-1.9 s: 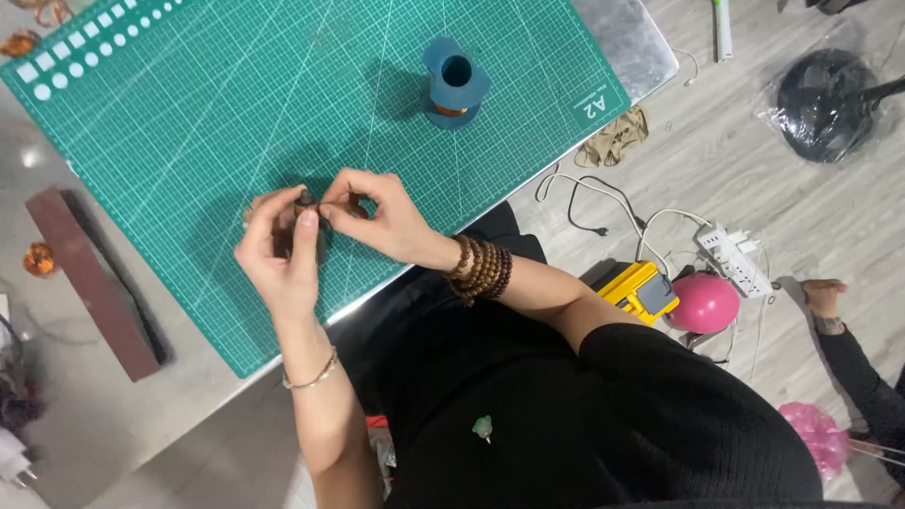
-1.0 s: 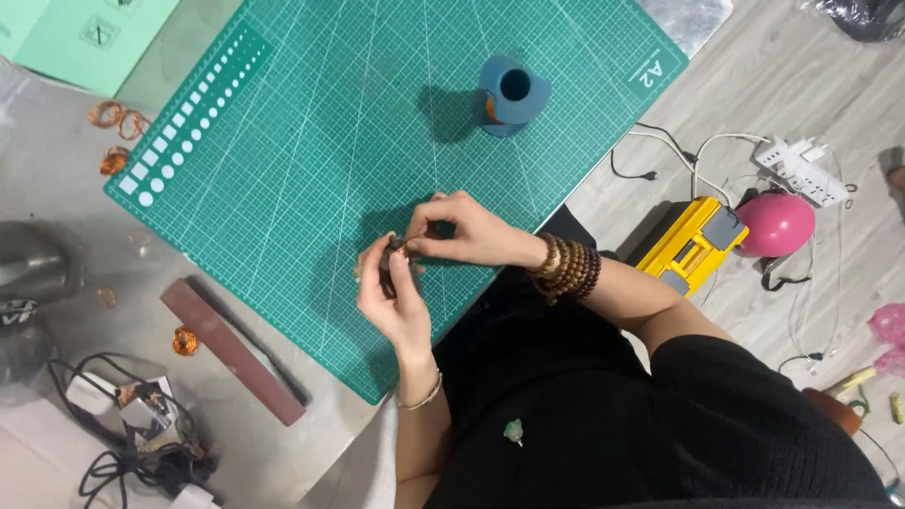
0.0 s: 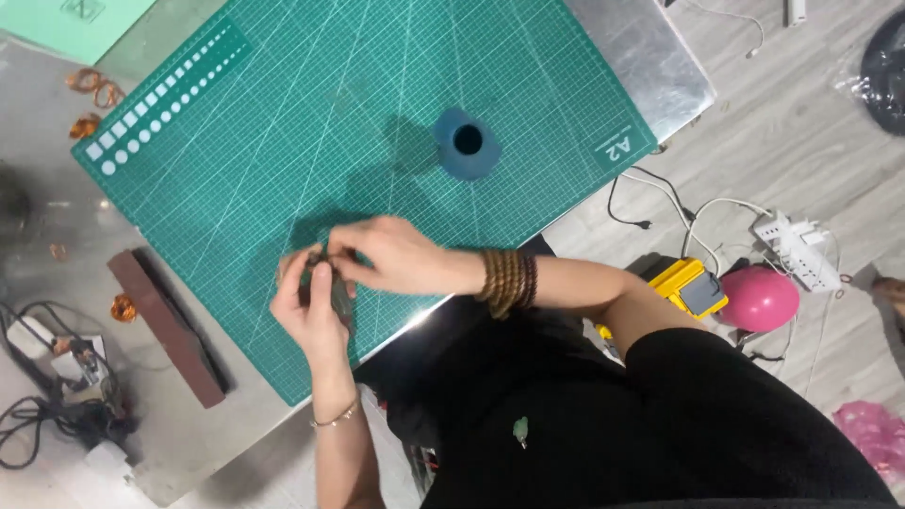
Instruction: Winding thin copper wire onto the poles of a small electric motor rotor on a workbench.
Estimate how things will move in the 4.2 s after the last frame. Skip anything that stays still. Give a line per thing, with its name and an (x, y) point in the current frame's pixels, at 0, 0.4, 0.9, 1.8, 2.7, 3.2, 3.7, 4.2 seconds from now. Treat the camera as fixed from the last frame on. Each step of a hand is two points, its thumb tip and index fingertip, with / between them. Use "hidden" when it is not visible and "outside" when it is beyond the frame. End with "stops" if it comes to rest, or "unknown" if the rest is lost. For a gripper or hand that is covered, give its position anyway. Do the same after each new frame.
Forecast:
small electric motor rotor: (322, 280) (307, 249) (282, 241) (282, 251) stops
thin copper wire strand: (318, 235) (299, 221) (272, 211) (287, 216) (287, 221) (291, 214) (283, 214) hidden
left hand: (324, 263)/(320, 252) (290, 221)/(278, 195) (264, 216)/(274, 197) (270, 232)/(274, 213) (275, 231)/(277, 220) (270, 222)/(277, 193) (270, 222)/(276, 203) (278, 226)/(272, 208)
right hand: (331, 261)/(338, 267) (292, 216)/(305, 220) (270, 213)/(286, 218) (286, 216)/(301, 221) (286, 225)/(303, 227) (286, 216)/(305, 217) (280, 219)/(303, 224) (288, 211)/(294, 211)

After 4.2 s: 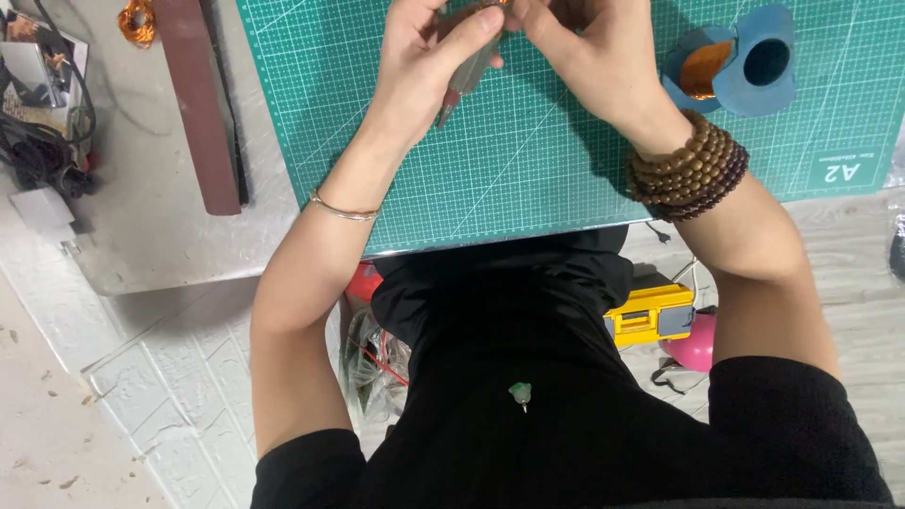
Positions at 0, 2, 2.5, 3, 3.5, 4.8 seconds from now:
small electric motor rotor: (474, 59) (472, 53) (470, 56) (469, 58) (474, 55) (495, 52)
thin copper wire strand: hidden hidden hidden hidden (526, 9) (547, 9)
left hand: (495, 19)/outside (473, 1)/outside (470, 9)/(492, 5) (475, 5)/(496, 15) (489, 30)/outside (514, 5)/outside
right hand: (519, 5)/(517, 10) outside/(546, 16) (531, 10)/(541, 28) unknown

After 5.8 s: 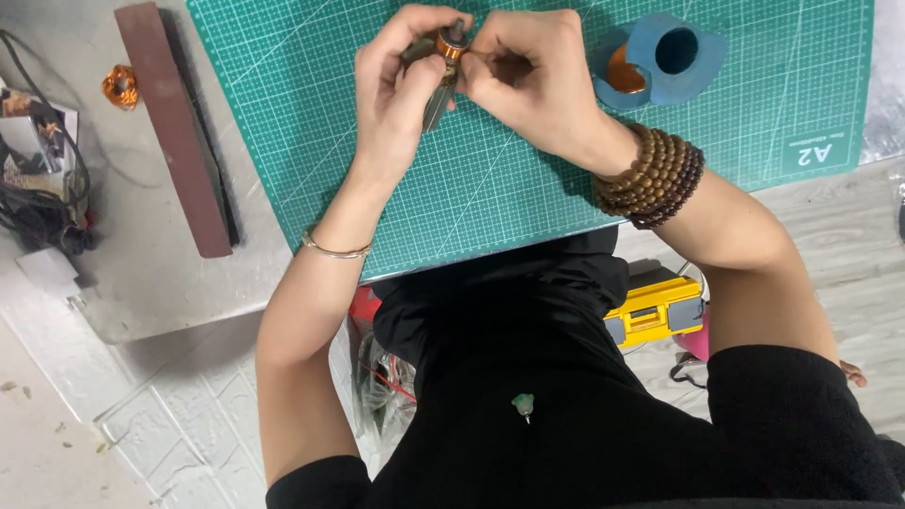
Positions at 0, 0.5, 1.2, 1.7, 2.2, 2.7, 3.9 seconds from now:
small electric motor rotor: (443, 79) (438, 86) (435, 88) (436, 96) (443, 86) (438, 94) (434, 99)
left hand: (440, 57)/(464, 25) (436, 64)/(454, 33) (438, 60)/(460, 31) (442, 46)/(461, 14) (451, 55)/(461, 30) (454, 54)/outside (442, 58)/(444, 67)

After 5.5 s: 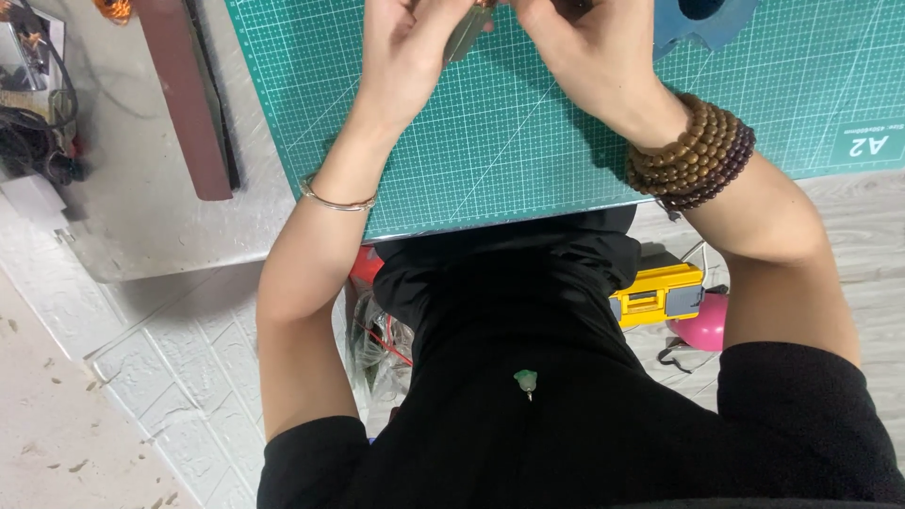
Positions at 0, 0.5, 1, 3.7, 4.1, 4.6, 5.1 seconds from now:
small electric motor rotor: (465, 28) (437, 14) (439, 10) outside (416, 23) (414, 48) (429, 10)
left hand: outside outside/(482, 7) outside/(491, 3) outside outside outside outside

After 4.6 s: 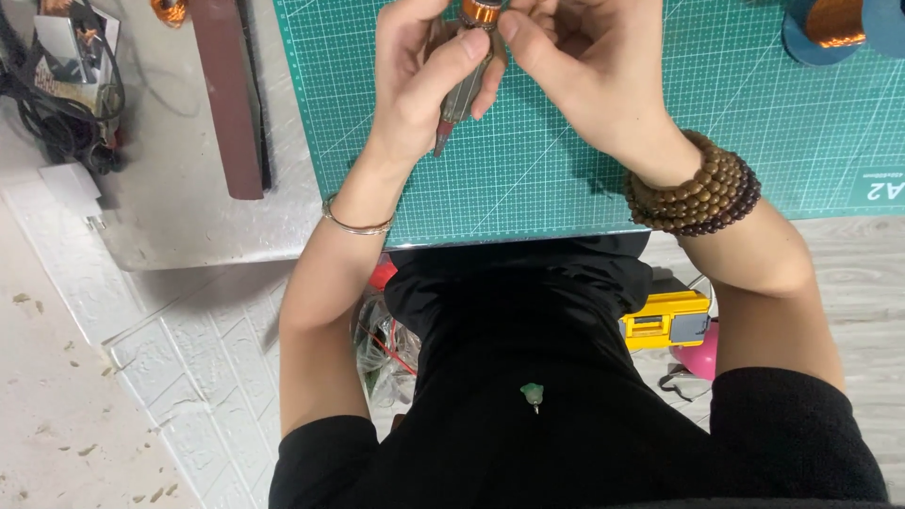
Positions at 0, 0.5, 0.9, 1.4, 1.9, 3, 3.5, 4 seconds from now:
small electric motor rotor: (465, 76) (484, 43) (476, 56) (465, 45) (467, 30) (470, 49) (463, 51) (466, 45)
thin copper wire strand: (503, 14) (515, 2) (515, 5) (693, 23) (683, 24) (685, 18) (673, 29) hidden
left hand: (485, 30)/outside (481, 10)/(497, 24) (477, 2)/(498, 28) (474, 24)/(480, 38) (470, 34)/(498, 6) (479, 3)/(500, 14) (466, 26)/(467, 41) (469, 25)/(470, 56)
right hand: (503, 13)/(514, 32) outside/(530, 12) (507, 1)/(517, 28) (489, 17)/(499, 52) (490, 22)/(498, 58) outside/(511, 11) (491, 20)/(509, 51) (491, 27)/(498, 36)

